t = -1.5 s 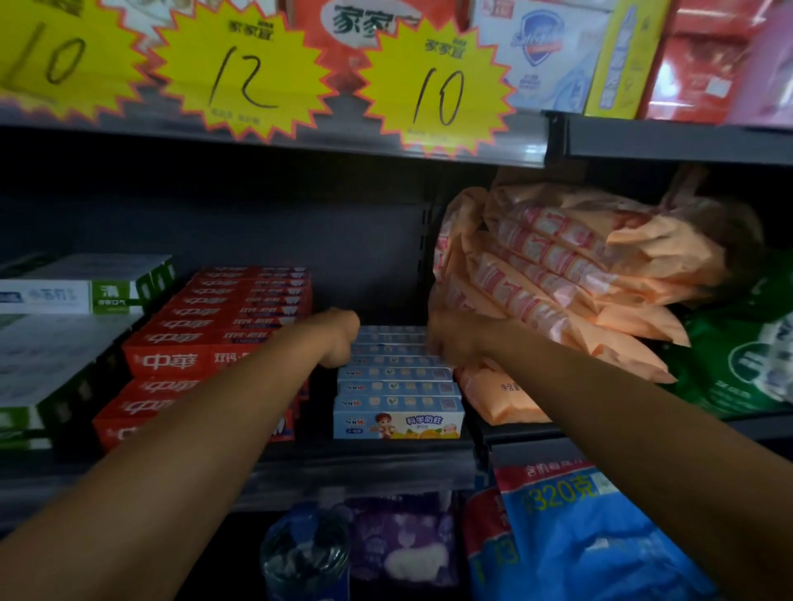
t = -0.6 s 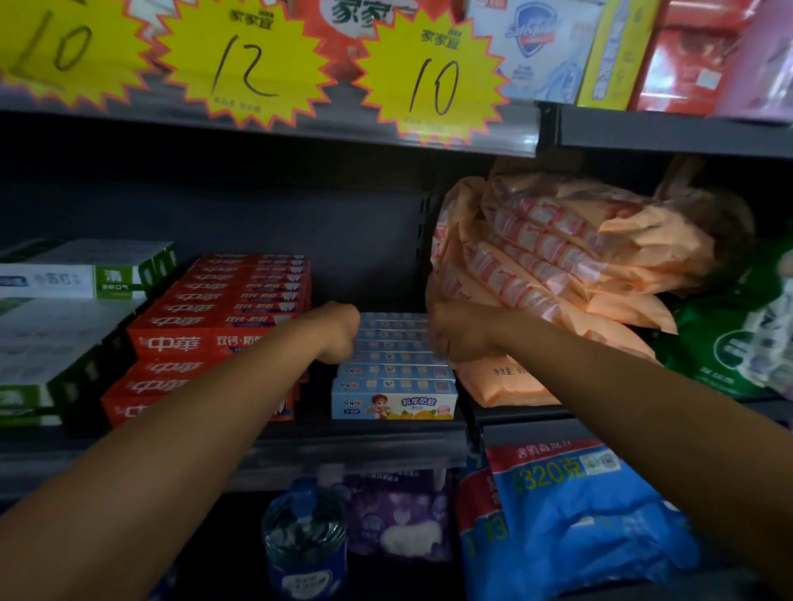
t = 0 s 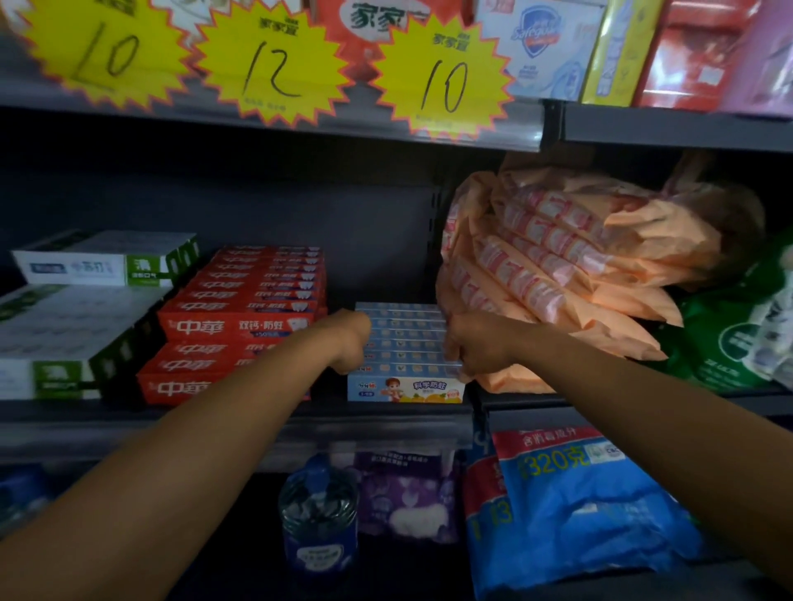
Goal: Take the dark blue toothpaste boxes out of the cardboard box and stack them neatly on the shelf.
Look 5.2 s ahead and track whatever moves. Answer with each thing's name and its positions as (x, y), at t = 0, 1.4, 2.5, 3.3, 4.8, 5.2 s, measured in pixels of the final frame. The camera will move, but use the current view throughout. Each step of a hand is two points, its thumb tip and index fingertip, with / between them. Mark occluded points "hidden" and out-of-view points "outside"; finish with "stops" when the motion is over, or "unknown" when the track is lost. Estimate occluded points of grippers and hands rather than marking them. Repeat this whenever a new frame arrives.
left hand: (347, 362)/(357, 361) (171, 348)/(172, 344) (178, 351)/(182, 351) (166, 363)/(173, 366) (195, 560)/(158, 563) outside
right hand: (458, 374)/(450, 356) (332, 347)/(323, 348) (320, 371)/(316, 366) (311, 384)/(298, 365) (268, 540)/(287, 497) outside

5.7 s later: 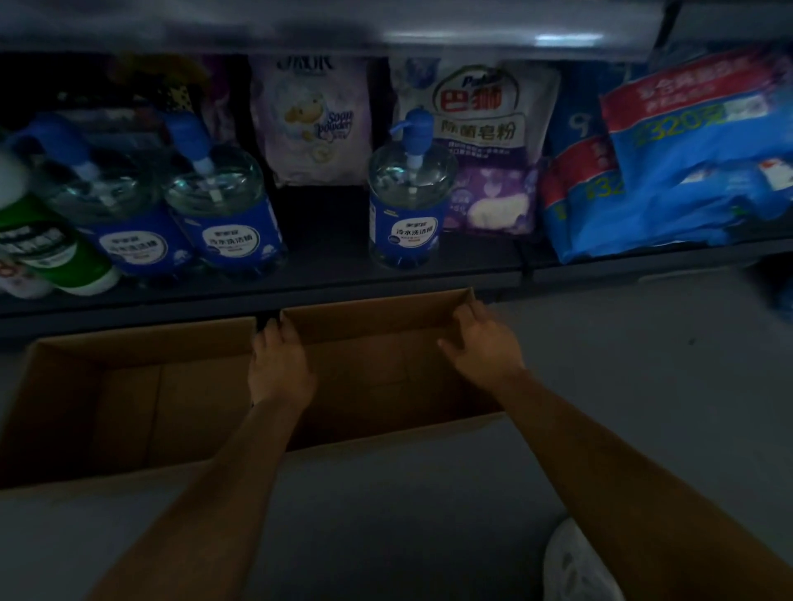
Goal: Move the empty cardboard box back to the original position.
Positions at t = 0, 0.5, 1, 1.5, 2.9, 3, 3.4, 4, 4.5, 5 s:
empty brown cardboard box: (384, 369) (389, 369) (424, 355) hidden hidden hidden hidden outside outside outside
left hand: (307, 356)/(280, 315) (292, 347)/(279, 349) (296, 329)/(288, 331) outside unknown
right hand: (439, 338)/(454, 313) (474, 323)/(475, 330) (529, 311)/(518, 332) unknown

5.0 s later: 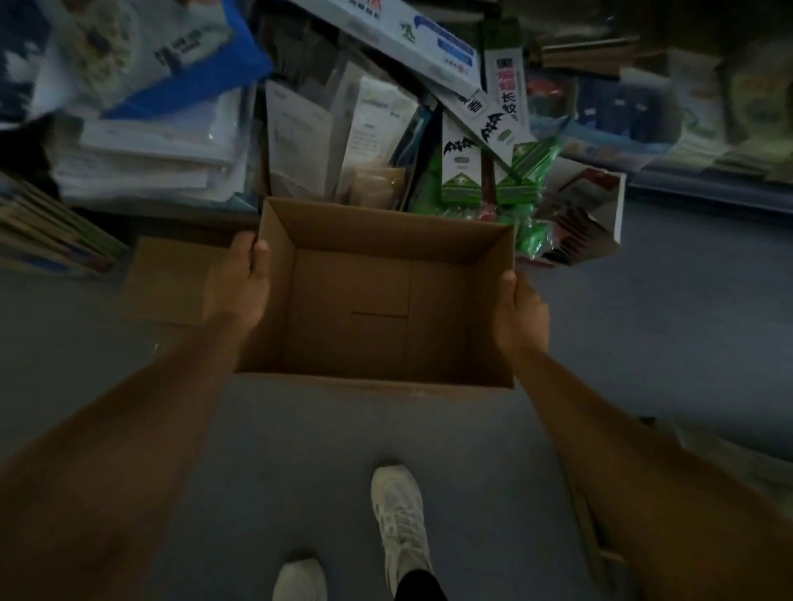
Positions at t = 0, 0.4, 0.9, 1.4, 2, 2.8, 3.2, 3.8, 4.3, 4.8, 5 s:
empty brown cardboard box: (382, 297) (383, 303) (384, 318) stops
left hand: (259, 240)/(255, 240) (281, 253)/(265, 249) (153, 299)/(69, 23) unknown
right hand: (512, 272)/(498, 291) (487, 289)/(505, 293) (398, 345)/(450, 68) unknown

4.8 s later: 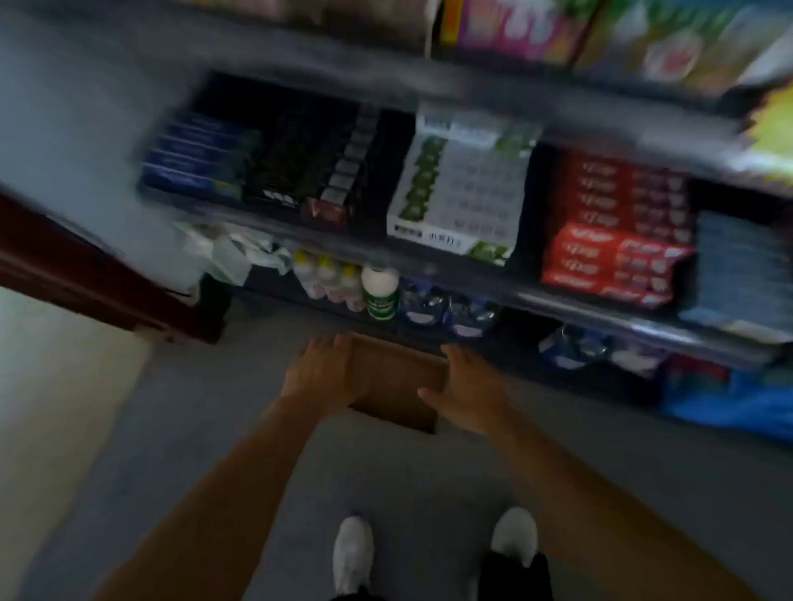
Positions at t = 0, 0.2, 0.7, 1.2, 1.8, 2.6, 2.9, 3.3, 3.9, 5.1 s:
empty brown cardboard box with worn edges: (390, 384) (390, 384) (388, 379) (389, 380) (501, 428) hidden hidden hidden hidden outside
left hand: (367, 374)/(348, 332) (360, 374)/(345, 341) (348, 356)/(337, 357) (337, 357)/(336, 362) (433, 354)/(427, 346) unknown
right hand: (417, 386)/(441, 341) (407, 384)/(438, 362) (439, 389)/(452, 395) (451, 388)/(448, 387) (620, 474)/(592, 475) unknown

